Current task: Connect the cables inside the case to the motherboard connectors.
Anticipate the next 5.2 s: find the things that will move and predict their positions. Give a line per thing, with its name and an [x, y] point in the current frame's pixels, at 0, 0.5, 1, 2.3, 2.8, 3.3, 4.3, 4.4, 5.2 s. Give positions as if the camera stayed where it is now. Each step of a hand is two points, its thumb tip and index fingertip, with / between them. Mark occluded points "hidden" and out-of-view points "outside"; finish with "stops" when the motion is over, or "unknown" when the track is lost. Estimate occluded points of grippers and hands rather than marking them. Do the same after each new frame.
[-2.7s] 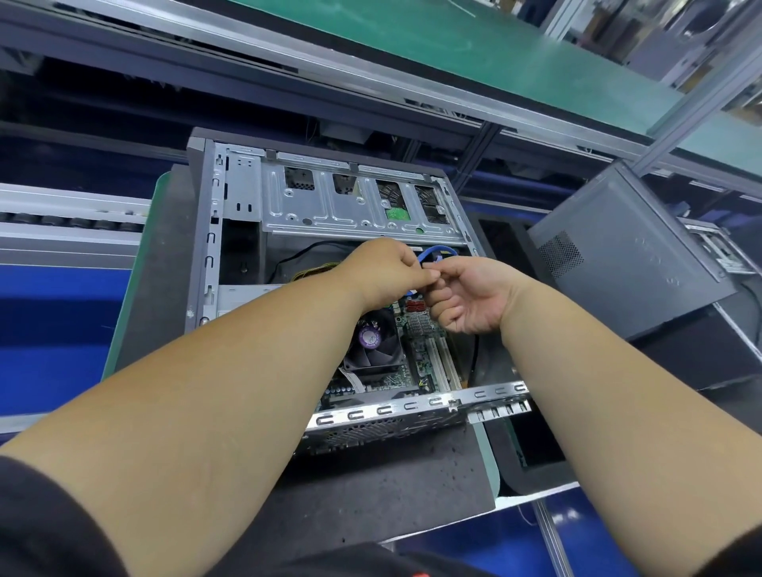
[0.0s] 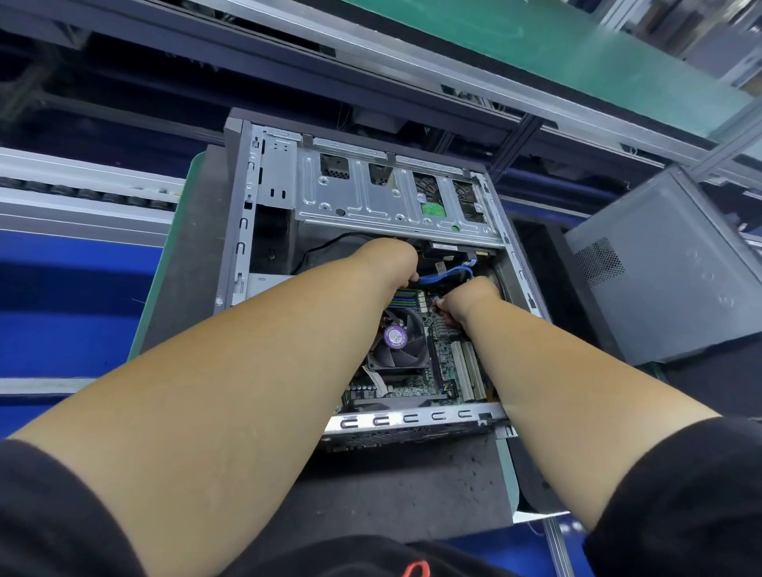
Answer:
black SATA cable: hidden hidden hidden [490, 328] [523, 303] [662, 215] [665, 310] [684, 317] [567, 243]

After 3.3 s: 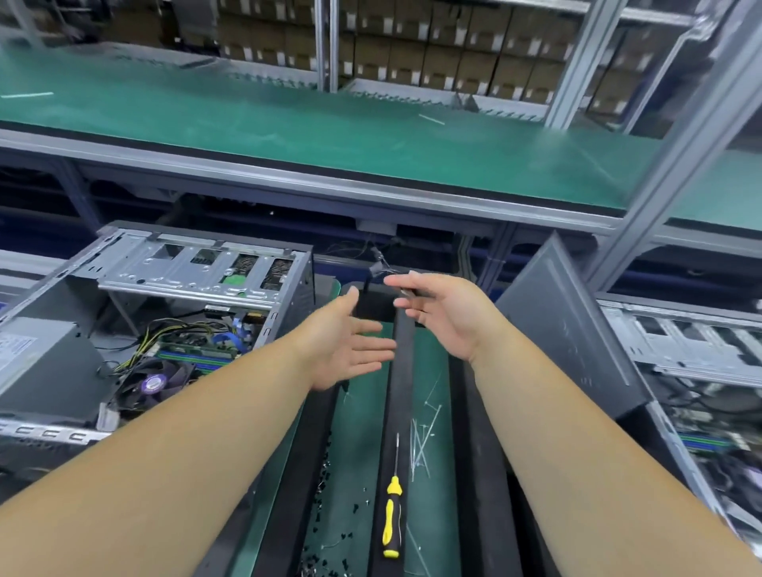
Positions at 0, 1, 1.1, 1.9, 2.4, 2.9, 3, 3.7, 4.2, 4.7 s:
black SATA cable: [387, 271] [402, 370] [405, 377] [249, 294] [201, 351] [200, 368] [205, 367] [193, 354] [193, 354] [195, 337]
left hand: [358, 291]/[384, 333] [394, 323]/[407, 340] [406, 330]/[411, 352] [222, 323]/[218, 326] [160, 348]/[201, 319] [170, 339]/[173, 356] [176, 335]/[186, 348] [174, 313]/[186, 329] [172, 314]/[183, 329] [159, 308]/[180, 310]
right hand: [408, 277]/[389, 282] [427, 349]/[423, 351] [439, 314]/[424, 317] [282, 250]/[260, 246] [239, 304]/[214, 309] [249, 334]/[255, 338] [252, 330]/[258, 336] [260, 322]/[239, 327] [263, 317]/[241, 324] [256, 311]/[232, 324]

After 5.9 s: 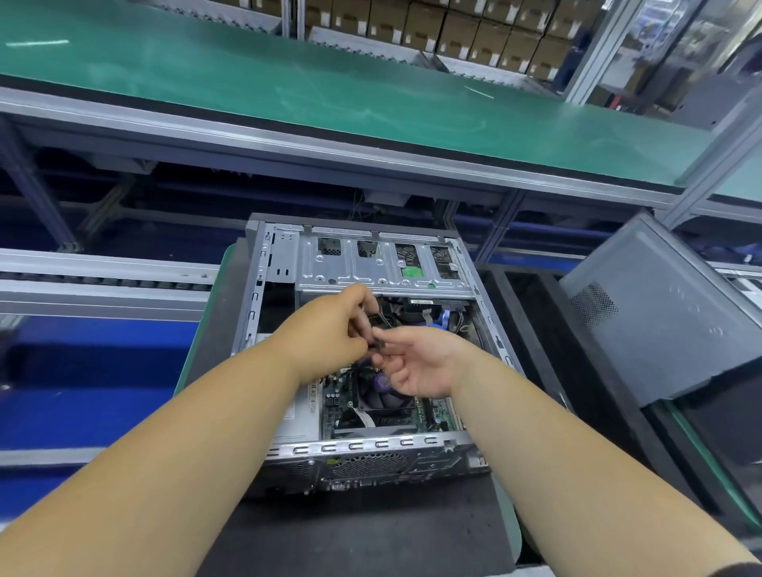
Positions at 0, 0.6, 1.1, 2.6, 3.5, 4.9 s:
black SATA cable: [391, 326] [407, 306] [412, 314] [414, 318] stops
left hand: [359, 343]/[377, 318] [350, 343]/[336, 303] [357, 341]/[344, 330] [352, 334]/[338, 326] [344, 337]/[332, 332] [348, 333]/[328, 334]
right hand: [370, 338]/[367, 349] [392, 337]/[389, 332] [389, 333]/[389, 336] [394, 325]/[394, 332] [399, 333]/[402, 328] [407, 338]/[409, 318]

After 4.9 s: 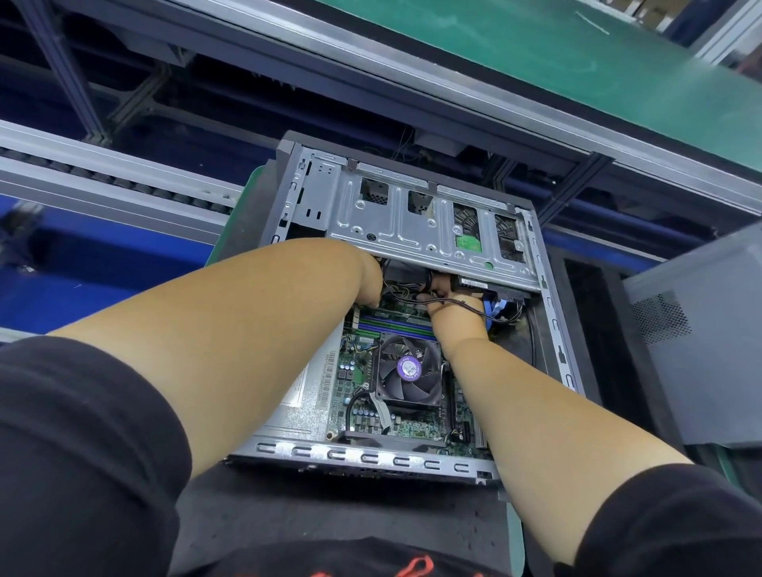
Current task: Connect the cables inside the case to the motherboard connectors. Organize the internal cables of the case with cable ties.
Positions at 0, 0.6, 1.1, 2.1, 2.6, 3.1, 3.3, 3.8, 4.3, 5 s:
black SATA cable: [450, 301] [450, 302] [452, 303] [471, 334] [486, 358] stops
left hand: [376, 300]/[353, 294] [376, 301]/[355, 294] [370, 303]/[348, 293] [386, 278]/[396, 278] [307, 437]/[328, 427] outside outside outside outside outside
right hand: [440, 316]/[447, 293] [438, 302]/[439, 298] [418, 290]/[418, 291] [426, 283]/[418, 312] [362, 387]/[341, 406] outside outside outside outside outside

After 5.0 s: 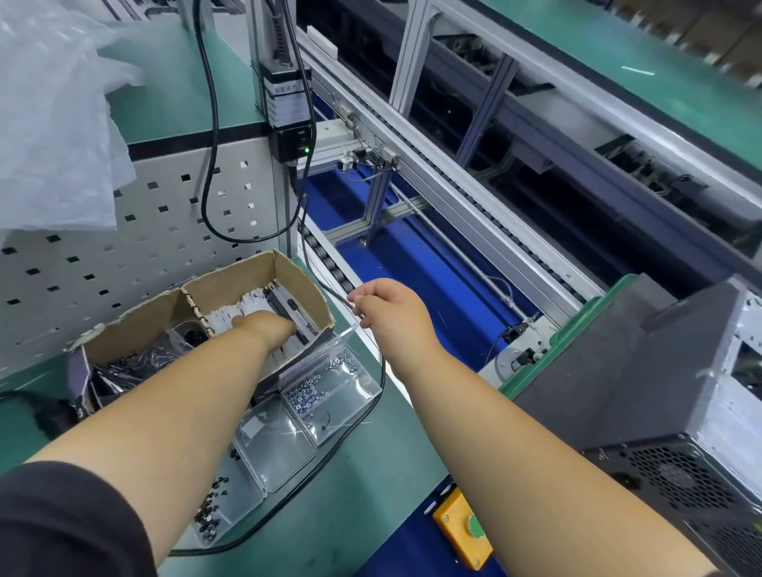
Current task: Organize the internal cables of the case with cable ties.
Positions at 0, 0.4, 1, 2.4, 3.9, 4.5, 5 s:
white cable tie: hidden hidden [300, 284] outside outside outside outside
left hand: [290, 323]/[271, 326] [281, 325]/[274, 333] [295, 286]/[303, 279] outside outside outside outside
right hand: [359, 299]/[347, 298] [366, 302]/[355, 301] [370, 304]/[358, 300] outside outside outside outside

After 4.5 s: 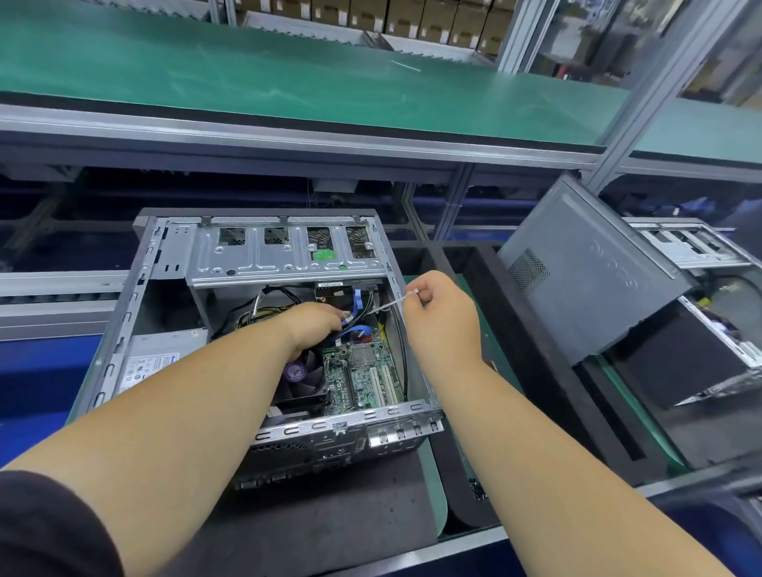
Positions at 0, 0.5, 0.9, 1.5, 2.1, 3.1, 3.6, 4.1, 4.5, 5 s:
white cable tie: [391, 303] [383, 302] [378, 305] [364, 306] [365, 298] [364, 301] [365, 301] [359, 296] [365, 299] [361, 304]
left hand: [335, 326]/[346, 316] [343, 312]/[353, 314] [340, 322]/[355, 319] [339, 312]/[333, 316] [356, 295]/[351, 303] [358, 299]/[359, 303] [360, 299]/[361, 304] [363, 297]/[353, 291] [358, 304]/[360, 295] [366, 311]/[363, 305]
right hand: [415, 292]/[408, 293] [415, 294]/[406, 291] [401, 292]/[390, 291] [395, 296]/[385, 294] [370, 298]/[371, 297] [364, 298]/[366, 297] [364, 299]/[364, 296] [364, 304]/[358, 297] [372, 296]/[366, 295] [367, 297]/[368, 303]

